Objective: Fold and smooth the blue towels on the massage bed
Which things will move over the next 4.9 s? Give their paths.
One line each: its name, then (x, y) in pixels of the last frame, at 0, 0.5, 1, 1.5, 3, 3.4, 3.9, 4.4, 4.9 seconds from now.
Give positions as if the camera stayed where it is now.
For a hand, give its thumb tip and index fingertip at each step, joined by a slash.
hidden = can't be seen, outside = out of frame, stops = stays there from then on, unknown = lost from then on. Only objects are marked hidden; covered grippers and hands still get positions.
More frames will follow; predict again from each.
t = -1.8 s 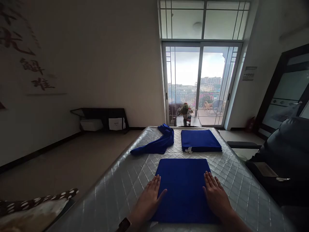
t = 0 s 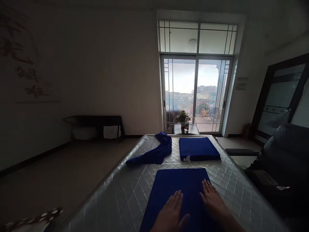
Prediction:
left hand: (187, 219)/(185, 196) (194, 196)/(191, 184) (167, 188)/(162, 179) (168, 189)/(162, 179) (166, 177)/(160, 171) (166, 176)/(160, 171) (166, 176)/(160, 170) (208, 187)/(203, 177) (169, 180)/(163, 173)
right hand: (200, 194)/(202, 184) (202, 194)/(202, 184) (202, 194)/(204, 184) (199, 176)/(201, 169) (201, 178)/(201, 170) (200, 177)/(202, 170) (201, 183)/(203, 175) stops

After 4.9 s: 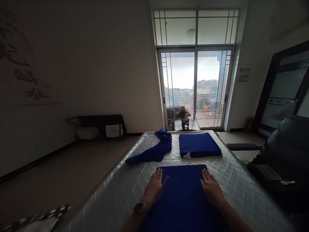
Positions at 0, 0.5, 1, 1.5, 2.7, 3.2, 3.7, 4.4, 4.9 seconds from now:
left hand: (167, 177)/(162, 170) (167, 178)/(161, 170) (167, 178)/(161, 170) (200, 175)/(196, 168) (168, 172)/(162, 166) (167, 172)/(162, 166) unknown
right hand: (201, 181)/(202, 172) (197, 174)/(199, 166) (198, 173)/(200, 165) (199, 174)/(199, 166) (199, 173)/(200, 165) (201, 181)/(202, 172) (201, 182)/(202, 172) (201, 181)/(202, 172) (198, 175)/(200, 167)

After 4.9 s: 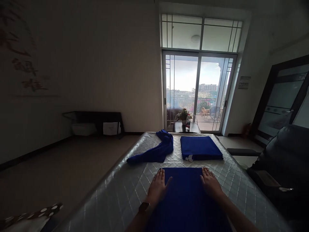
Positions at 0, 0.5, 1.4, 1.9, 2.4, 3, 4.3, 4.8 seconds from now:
left hand: (171, 178)/(163, 171) (171, 178)/(163, 171) (186, 174)/(179, 168) (175, 173)/(168, 167) (172, 172)/(166, 167) (171, 173)/(165, 168) (173, 187)/(167, 177) (169, 185)/(165, 176)
right hand: (202, 178)/(202, 170) (203, 176)/(204, 169) (203, 176)/(204, 169) (203, 176)/(204, 169) (203, 176)/(203, 169) (204, 184)/(205, 175) (206, 185)/(205, 176) (209, 207)/(209, 193)

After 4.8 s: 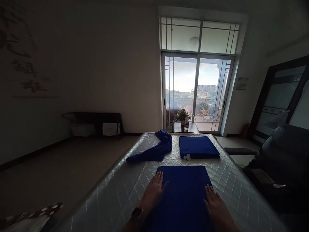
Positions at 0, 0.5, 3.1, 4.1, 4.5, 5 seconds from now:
left hand: (167, 182)/(163, 174) (208, 203)/(207, 187) (180, 207)/(181, 189) (171, 182)/(166, 173) (171, 182)/(165, 173) (163, 178)/(157, 171)
right hand: (204, 202)/(205, 189) (205, 203)/(202, 190) (201, 186)/(202, 177) (202, 187)/(203, 177) (198, 174)/(199, 167) (199, 174)/(201, 167)

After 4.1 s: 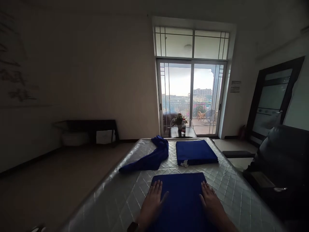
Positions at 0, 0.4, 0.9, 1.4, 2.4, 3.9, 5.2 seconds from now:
left hand: (167, 194)/(162, 184) (167, 194)/(161, 184) (159, 189)/(152, 182) (206, 188)/(200, 178) (163, 183)/(157, 177) (180, 191)/(176, 182) (147, 227)/(149, 208)
right hand: (201, 197)/(202, 185) (196, 183)/(198, 175) (197, 182)/(199, 174) (199, 184)/(199, 175) (197, 182)/(198, 174) (201, 191)/(201, 181) (203, 223)/(203, 206)

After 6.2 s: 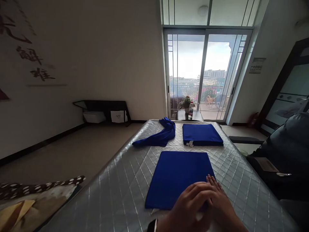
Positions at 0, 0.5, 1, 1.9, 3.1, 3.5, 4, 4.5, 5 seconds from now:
right hand: (204, 193)/(204, 180) (204, 191)/(206, 178) (203, 189)/(206, 177) (203, 171)/(202, 163) (200, 161)/(202, 155) stops

